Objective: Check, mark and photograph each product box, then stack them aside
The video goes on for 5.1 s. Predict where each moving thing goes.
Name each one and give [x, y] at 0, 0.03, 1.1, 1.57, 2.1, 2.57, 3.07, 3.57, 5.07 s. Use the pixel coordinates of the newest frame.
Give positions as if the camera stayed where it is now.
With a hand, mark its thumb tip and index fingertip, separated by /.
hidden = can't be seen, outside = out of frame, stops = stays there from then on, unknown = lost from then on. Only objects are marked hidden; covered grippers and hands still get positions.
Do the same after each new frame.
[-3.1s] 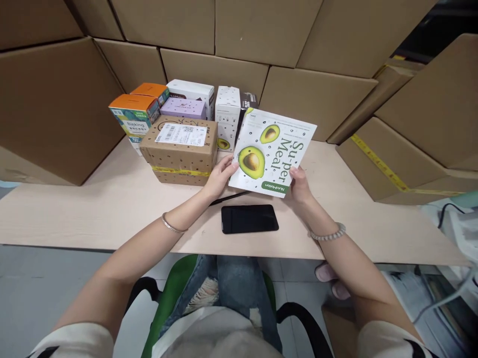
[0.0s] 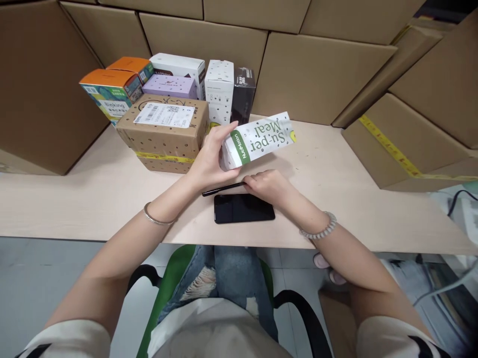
white avocado Super Meal box: [258, 142] [259, 142] [266, 157] [264, 148] [260, 141] [260, 143] [255, 145] [249, 147] [246, 150]
black pen: [226, 188] [227, 189] [329, 180] [267, 209] [239, 186] [241, 181] stops
black smartphone: [243, 208] [243, 208] [243, 208] [243, 208] [243, 208] [241, 209] [271, 167] [290, 136] [285, 137]
left hand: [246, 176]/[241, 126] [246, 176]/[241, 127] [248, 183]/[260, 166] [246, 175]/[252, 150] [246, 168]/[248, 141] [242, 167]/[248, 145] unknown
right hand: [247, 180]/[245, 186] [248, 180]/[247, 187] [266, 164]/[277, 169] [269, 177]/[260, 183] [250, 196]/[249, 189] [256, 221]/[248, 200] [271, 202]/[276, 154] [272, 182]/[301, 128] [272, 182]/[299, 126]

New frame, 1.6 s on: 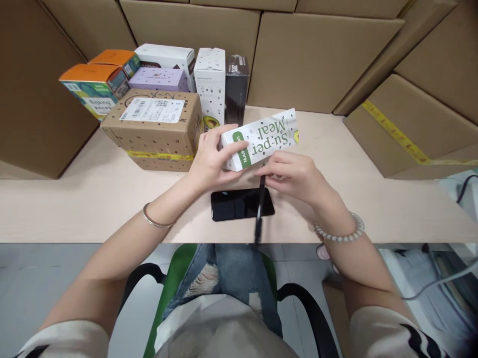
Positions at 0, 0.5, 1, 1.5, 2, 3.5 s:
white avocado Super Meal box: [259, 141] [254, 133] [256, 135] [250, 138] [244, 140] [241, 144]
black pen: [260, 207] [233, 182] [234, 177] stops
black smartphone: [242, 204] [242, 204] [238, 206] [266, 161] [285, 126] [280, 127]
left hand: [242, 170]/[246, 143] [241, 163]/[242, 134] [237, 162]/[242, 138] unknown
right hand: [265, 171]/[257, 178] [248, 192]/[247, 184] [254, 217]/[246, 195] [268, 198]/[271, 146] [268, 177]/[297, 117] [268, 176]/[295, 114]

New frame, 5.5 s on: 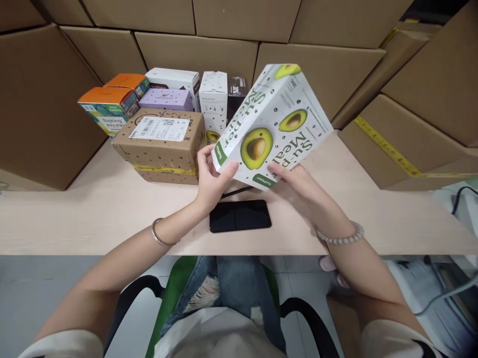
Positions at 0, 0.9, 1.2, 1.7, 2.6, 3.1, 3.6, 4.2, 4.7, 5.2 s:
white avocado Super Meal box: [270, 127] [296, 143] [285, 139] [291, 136] [294, 132] stops
dark brown 20% box: [237, 93] [237, 93] [237, 93] [237, 93] [237, 93] [239, 107] [265, 118] [248, 143] [253, 160] [241, 163]
left hand: [235, 166]/[216, 149] [239, 164]/[238, 155] [242, 167]/[243, 159] [244, 169]/[247, 165] [244, 174]/[248, 172] [244, 173]/[246, 167] [241, 161]/[233, 153] [238, 166]/[225, 144] [247, 177]/[231, 141] [248, 182]/[240, 153]
right hand: [267, 164]/[260, 160] [306, 138]/[289, 151] [288, 151]/[296, 147] [270, 146]/[275, 135] [251, 132]/[257, 106] [245, 113]/[258, 95] [295, 131]/[301, 107] [270, 161]/[278, 137] unknown

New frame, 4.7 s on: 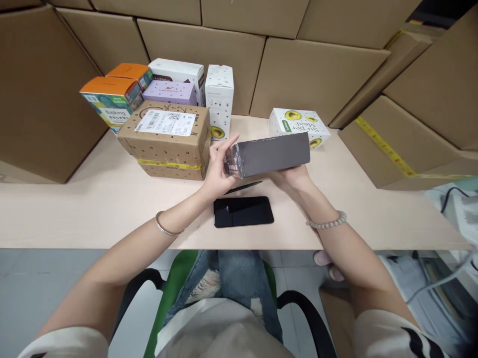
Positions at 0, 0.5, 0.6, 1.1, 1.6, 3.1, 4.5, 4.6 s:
dark brown 20% box: [269, 156] [262, 157] [259, 154] [257, 149] [263, 157] [257, 154] [256, 153] [245, 156]
black pen: [241, 187] [241, 187] [242, 188] [258, 194] [314, 207] [252, 186] [250, 177] [250, 176]
black smartphone: [243, 211] [243, 211] [243, 211] [243, 211] [243, 211] [243, 211] [265, 187] [281, 158]
left hand: [252, 173]/[237, 137] [253, 179]/[248, 149] [250, 174]/[248, 147] [246, 169]/[258, 153] [252, 174]/[265, 160] [246, 170]/[253, 151] [247, 165]/[243, 143] [247, 164]/[240, 143]

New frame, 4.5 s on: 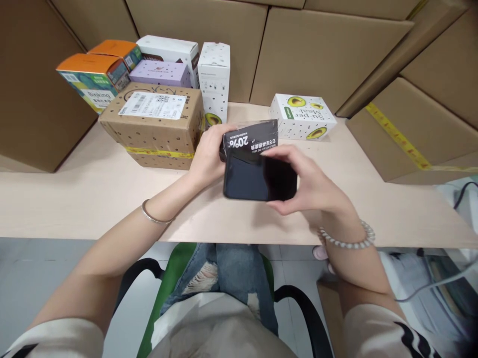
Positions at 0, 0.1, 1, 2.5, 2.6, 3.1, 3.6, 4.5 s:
dark brown 20% box: [250, 139] [239, 143] [250, 144] [253, 145] [255, 143] [263, 145] [346, 55] [322, 74]
black smartphone: [260, 177] [277, 143] [304, 118] [237, 204] stops
left hand: [242, 154]/[238, 129] [243, 153]/[235, 129] [247, 161]/[241, 133] [246, 165]/[245, 134] [247, 169]/[245, 136] [249, 172]/[242, 133] [242, 159]/[237, 129] [245, 164]/[252, 149]
right hand: [263, 198]/[260, 157] [272, 185]/[289, 131] [278, 168]/[321, 113] [242, 217]/[233, 188] [247, 193]/[249, 182] [270, 166]/[284, 131] [328, 88]/[345, 51] [254, 97]/[261, 67]

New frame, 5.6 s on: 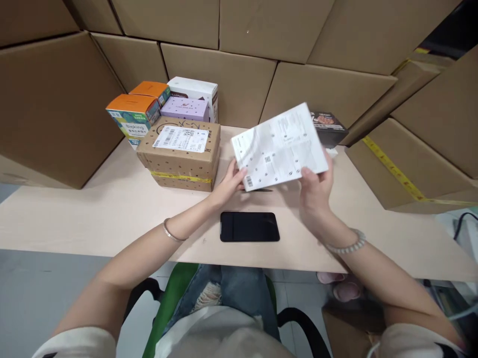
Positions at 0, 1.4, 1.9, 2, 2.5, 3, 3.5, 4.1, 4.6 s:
white avocado Super Meal box: [279, 149] [289, 171] [278, 202] [283, 199] [279, 170] [286, 157] [263, 156] [255, 151] [254, 149]
left hand: [246, 167]/[242, 156] [252, 200]/[247, 166] [256, 226]/[262, 196] [257, 223]/[268, 202] [256, 209]/[248, 163] [247, 182]/[239, 154] [252, 174]/[223, 146] [252, 172]/[222, 149] [252, 171]/[221, 148]
right hand: [301, 168]/[319, 142] [301, 194]/[299, 171] [292, 179]/[278, 172] unknown

